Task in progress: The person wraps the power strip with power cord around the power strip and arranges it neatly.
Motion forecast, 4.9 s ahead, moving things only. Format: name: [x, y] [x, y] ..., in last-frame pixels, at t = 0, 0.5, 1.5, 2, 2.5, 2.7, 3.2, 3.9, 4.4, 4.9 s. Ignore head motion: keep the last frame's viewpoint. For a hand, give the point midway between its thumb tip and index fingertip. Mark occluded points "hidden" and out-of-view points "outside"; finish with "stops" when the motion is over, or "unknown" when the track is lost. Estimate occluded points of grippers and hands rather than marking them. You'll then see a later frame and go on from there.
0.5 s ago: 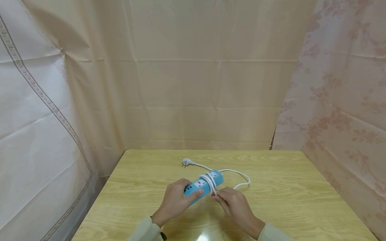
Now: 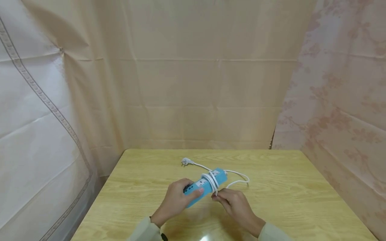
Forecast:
blue power strip with white cord: [205, 187] [207, 191] [205, 201] [208, 217] [209, 226] [209, 227] [210, 228] [207, 218] [205, 212] [203, 205]
left hand: [200, 189] [201, 192] [199, 203] [201, 216] [203, 224] [205, 226] [205, 227] [202, 221] [201, 216] [200, 210]
right hand: [213, 199] [213, 203] [215, 207] [213, 211] [210, 207] [210, 206] [212, 207] [212, 204] [212, 200] [212, 197]

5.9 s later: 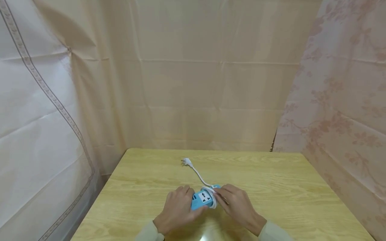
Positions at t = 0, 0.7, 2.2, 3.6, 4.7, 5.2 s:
blue power strip with white cord: [204, 198] [201, 189] [202, 185] [205, 190] [208, 200] [211, 208]
left hand: [200, 202] [196, 195] [196, 189] [199, 192] [202, 201] [205, 209]
right hand: [214, 194] [213, 195] [213, 200] [212, 205] [215, 208] unknown

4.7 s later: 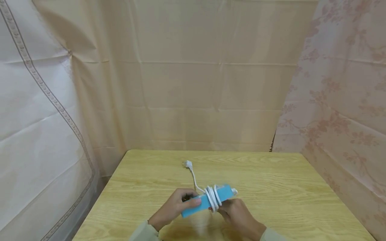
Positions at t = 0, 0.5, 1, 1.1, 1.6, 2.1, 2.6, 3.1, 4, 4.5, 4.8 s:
blue power strip with white cord: [207, 200] [211, 208] [209, 214] [209, 217] [209, 220] [208, 226] [210, 228] [209, 227] [206, 212] [204, 207] [203, 204]
left hand: [202, 201] [204, 208] [203, 212] [203, 215] [203, 217] [202, 223] [204, 228] [203, 226] [201, 215] [200, 211] [200, 208]

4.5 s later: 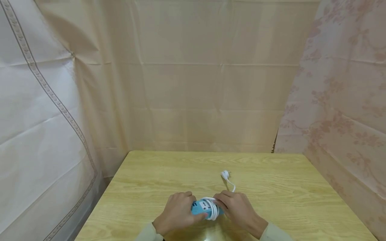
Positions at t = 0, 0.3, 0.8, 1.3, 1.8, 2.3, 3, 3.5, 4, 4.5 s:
blue power strip with white cord: [206, 208] [205, 206] [204, 199] [203, 195] [202, 191] [203, 190] [204, 190] [205, 193] [207, 194] [208, 197]
left hand: [202, 212] [202, 209] [199, 206] [198, 203] [198, 199] [199, 198] [200, 195] [201, 195] [201, 196] [203, 198]
right hand: [215, 200] [215, 200] [214, 201] [214, 201] [213, 206] [213, 205] [216, 209] stops

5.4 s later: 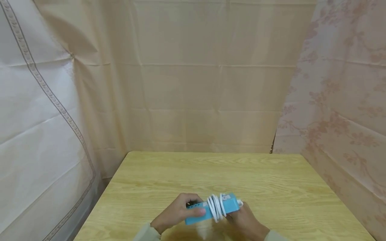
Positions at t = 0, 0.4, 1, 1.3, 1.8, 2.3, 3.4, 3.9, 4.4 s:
blue power strip with white cord: [212, 208] [211, 214] [212, 227] [212, 229] [213, 227] [210, 214] [209, 192] [206, 191] [205, 190]
left hand: [206, 209] [205, 213] [206, 226] [206, 230] [207, 228] [207, 217] [204, 197] [202, 194] [201, 192]
right hand: [223, 209] [221, 209] [217, 210] [217, 208] [217, 206] [215, 201] [215, 195] [214, 198] [211, 195]

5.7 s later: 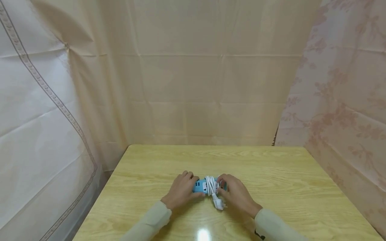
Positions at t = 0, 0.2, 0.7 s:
left hand: [202, 187] [202, 185] [201, 176]

